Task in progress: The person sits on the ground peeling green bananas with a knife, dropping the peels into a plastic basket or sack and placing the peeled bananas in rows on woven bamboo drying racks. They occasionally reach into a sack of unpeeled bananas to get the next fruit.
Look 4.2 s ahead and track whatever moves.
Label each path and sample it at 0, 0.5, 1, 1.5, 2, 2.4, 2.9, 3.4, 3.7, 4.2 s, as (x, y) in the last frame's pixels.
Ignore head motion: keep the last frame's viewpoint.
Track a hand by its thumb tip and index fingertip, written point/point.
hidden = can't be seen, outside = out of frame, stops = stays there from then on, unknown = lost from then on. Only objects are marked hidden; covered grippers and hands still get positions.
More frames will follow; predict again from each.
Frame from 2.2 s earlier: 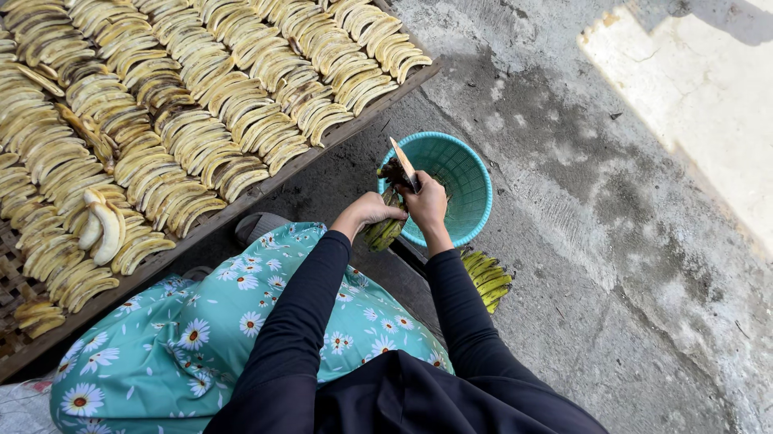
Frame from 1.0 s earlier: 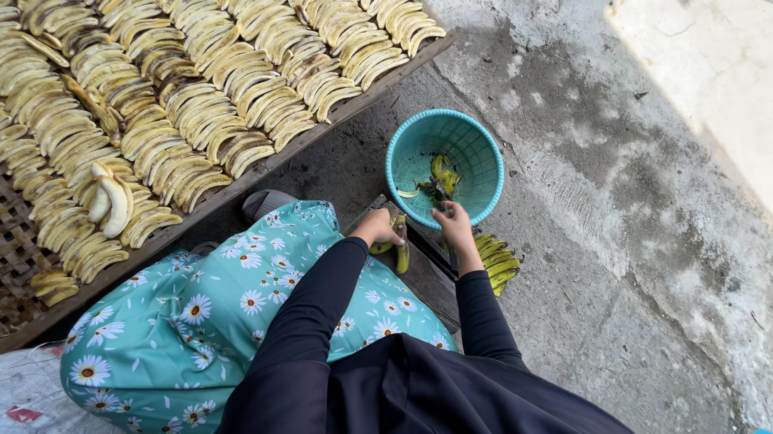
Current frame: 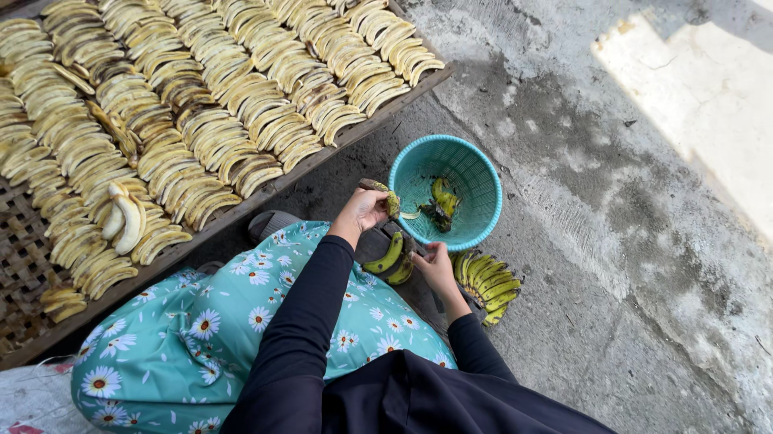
kitchen knife with dark handle: (466, 236) (474, 219) (480, 215) (474, 241) (493, 219) (491, 242) (419, 186) (414, 174) (462, 157) (545, 127)
brown-skinned small banana: (380, 193) (402, 188) (400, 181) (395, 181) (399, 180) (400, 175) (393, 163) (397, 162) (416, 159) (432, 183)
left hand: (388, 186)/(390, 186) (409, 189)/(413, 182) (410, 181)/(406, 178) (404, 179)/(400, 179) (407, 175)/(400, 173) (407, 170)/(399, 169) (411, 160)/(394, 156) (416, 167)/(392, 151) (428, 169)/(417, 143) (427, 183)/(444, 173)
right hand: (410, 250)/(424, 241) (459, 216)/(483, 193) (466, 208)/(481, 185) (453, 241)/(472, 218) (477, 220)/(480, 195) (486, 203)/(505, 191) (420, 196)/(435, 163) (421, 189)/(435, 169) (442, 174)/(441, 176) (543, 114)/(546, 117)

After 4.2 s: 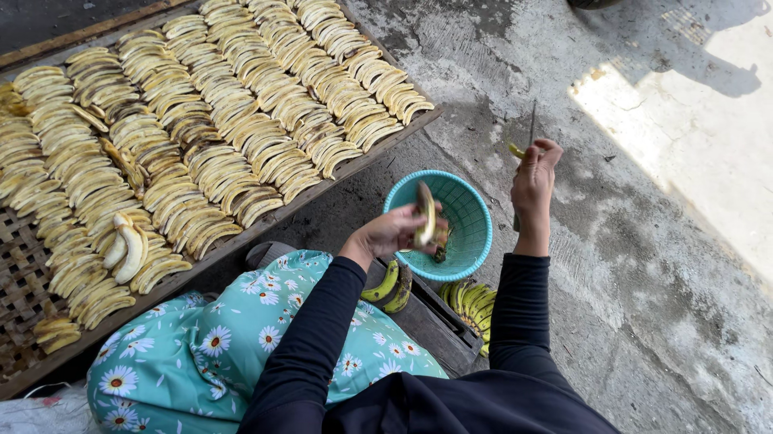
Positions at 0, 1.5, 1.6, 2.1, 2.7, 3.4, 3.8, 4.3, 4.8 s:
kitchen knife with dark handle: (528, 163) (457, 197) (467, 194) (445, 200) (428, 201) (403, 202) (406, 196) (411, 196) (423, 179)
brown-skinned small banana: (426, 215) (397, 179) (401, 181) (400, 182) (398, 180) (397, 173) (401, 174) (406, 174) (412, 181)
left hand: (421, 214)/(437, 205) (396, 179)/(406, 168) (399, 180)/(410, 169) (398, 180)/(407, 167) (398, 180)/(404, 164) (401, 179)/(393, 157) (401, 178)/(396, 158) (400, 180)/(400, 158) (403, 182)/(408, 166)
right hand: (526, 152)/(529, 154) (439, 190)/(438, 189) (450, 188)/(450, 183) (421, 195)/(423, 197) (441, 230)/(447, 222) (405, 217)/(413, 175) (404, 208)/(417, 170) (408, 209)/(424, 173) (422, 188)/(425, 177)

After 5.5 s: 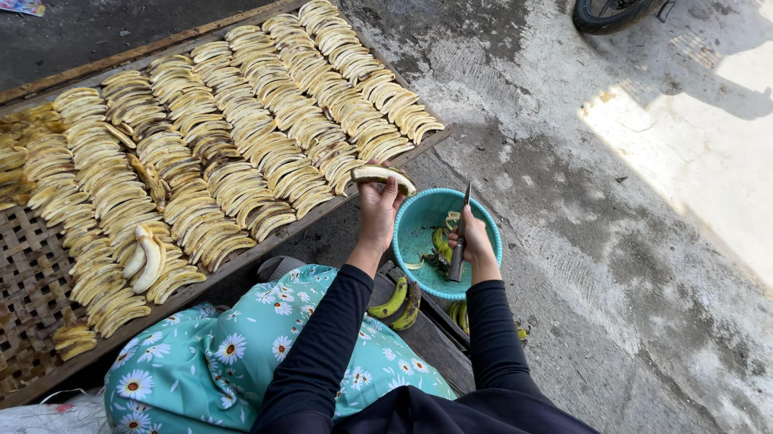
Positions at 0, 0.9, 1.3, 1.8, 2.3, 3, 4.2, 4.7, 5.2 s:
kitchen knife with dark handle: (461, 231) (467, 193) (486, 215) (458, 215) (491, 225) (400, 290) (362, 221) hidden hidden
brown-skinned small banana: (384, 176) (422, 211) (424, 209) (417, 209) (391, 202) (348, 187) (342, 190) (363, 196) (363, 200)
left hand: (392, 179)/(380, 160) (430, 215)/(432, 207) (433, 203)/(437, 199) (442, 217)/(430, 208) (388, 173)/(392, 167) (323, 163)/(334, 151) (315, 163)/(331, 156) (335, 163)/(354, 163) (343, 171)/(362, 162)
right hand: (468, 202)/(460, 218) (462, 193)/(464, 198) (463, 209)/(469, 194) (440, 218)/(437, 218) (490, 205)/(490, 203) (412, 277)/(399, 265) (377, 236)/(370, 204) (381, 220)/(375, 190) (378, 213)/(373, 181)

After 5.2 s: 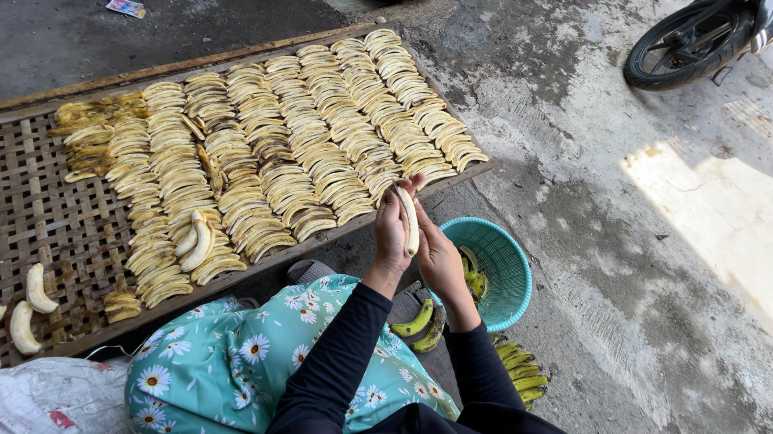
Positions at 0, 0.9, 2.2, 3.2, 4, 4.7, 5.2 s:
kitchen knife with dark handle: hidden (497, 272) (521, 285) (469, 244) (498, 263) (452, 245) (447, 243)
brown-skinned small banana: (408, 218) (187, 222) (176, 242) stops
green banana with dark patches: (432, 333) (432, 333) (435, 307) (481, 236) (435, 217) (434, 225) (423, 231)
left hand: (389, 189)/(408, 183) (170, 213)/(154, 210) (467, 285)/(447, 295) (465, 245)/(461, 222) (437, 214)/(437, 207) (444, 218)/(446, 221) (440, 222)/(440, 226)
right hand: (416, 233)/(416, 202) (491, 286)/(513, 263) (489, 291)/(496, 295) (467, 257)/(491, 232) (503, 246)/(500, 259) (451, 256)/(466, 223) (447, 255)/(463, 227)

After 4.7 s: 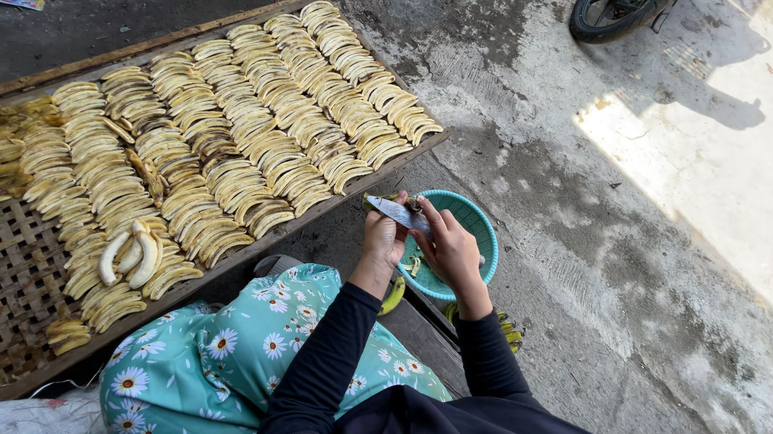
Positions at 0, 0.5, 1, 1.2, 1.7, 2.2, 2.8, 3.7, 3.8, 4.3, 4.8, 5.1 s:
kitchen knife with dark handle: (409, 219) (404, 218) (405, 204) (432, 216) (477, 224) (399, 217) (445, 206) (433, 209) (436, 214) (465, 201) (497, 210) (463, 217)
green banana with dark patches: (386, 201) (377, 209) (380, 205) (401, 204) (422, 209) (416, 202) (407, 202) (400, 195) (402, 199) (411, 192) (394, 195) (426, 217)
left hand: (400, 193)/(403, 196) (397, 198)/(398, 202) (408, 206)/(375, 192) (411, 227)/(405, 194) (436, 217)/(430, 200) (429, 208)/(412, 187) (419, 203)/(407, 186) (402, 195)/(417, 192) (414, 202)/(417, 198) (417, 203)/(414, 182) (389, 189)/(392, 171) (426, 205)/(432, 188)
right hand: (409, 231)/(420, 196) (406, 230)/(418, 199) (412, 221)/(420, 208) (439, 213)/(432, 207) (476, 187)/(480, 196) (415, 237)/(414, 201) (455, 200)/(439, 186) (419, 211)/(419, 202) (421, 207)/(420, 207) (452, 196)/(441, 198) (487, 197)/(479, 201) (449, 215)/(448, 200)

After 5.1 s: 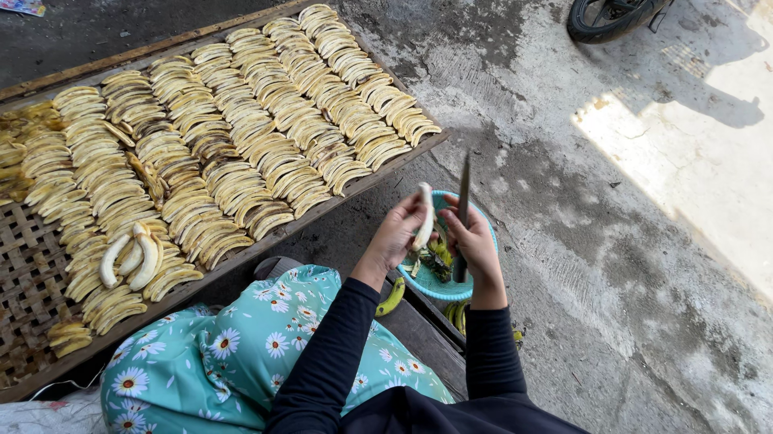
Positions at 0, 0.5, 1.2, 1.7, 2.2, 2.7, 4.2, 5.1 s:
kitchen knife with dark handle: (463, 217) (464, 211) (441, 221) (380, 245) (380, 247) (382, 239) (402, 275) (387, 280)
green banana with dark patches: (425, 217) (422, 212) (369, 216) (347, 203) (356, 215) (365, 212) (162, 206) (116, 244)
left hand: (425, 206)/(431, 189) (406, 200)/(413, 203) (346, 186)/(361, 174) (330, 177)/(338, 161) (324, 175)/(342, 172) (339, 174)/(356, 177) (169, 202)/(145, 194) (282, 155)/(262, 129)
right hand: (449, 215)/(447, 200) (436, 212)/(441, 202) (434, 231)/(453, 200) (392, 257)/(377, 229) (385, 257)/(375, 226) (384, 246)/(379, 215) (389, 295)/(412, 274) (381, 297)/(396, 282)

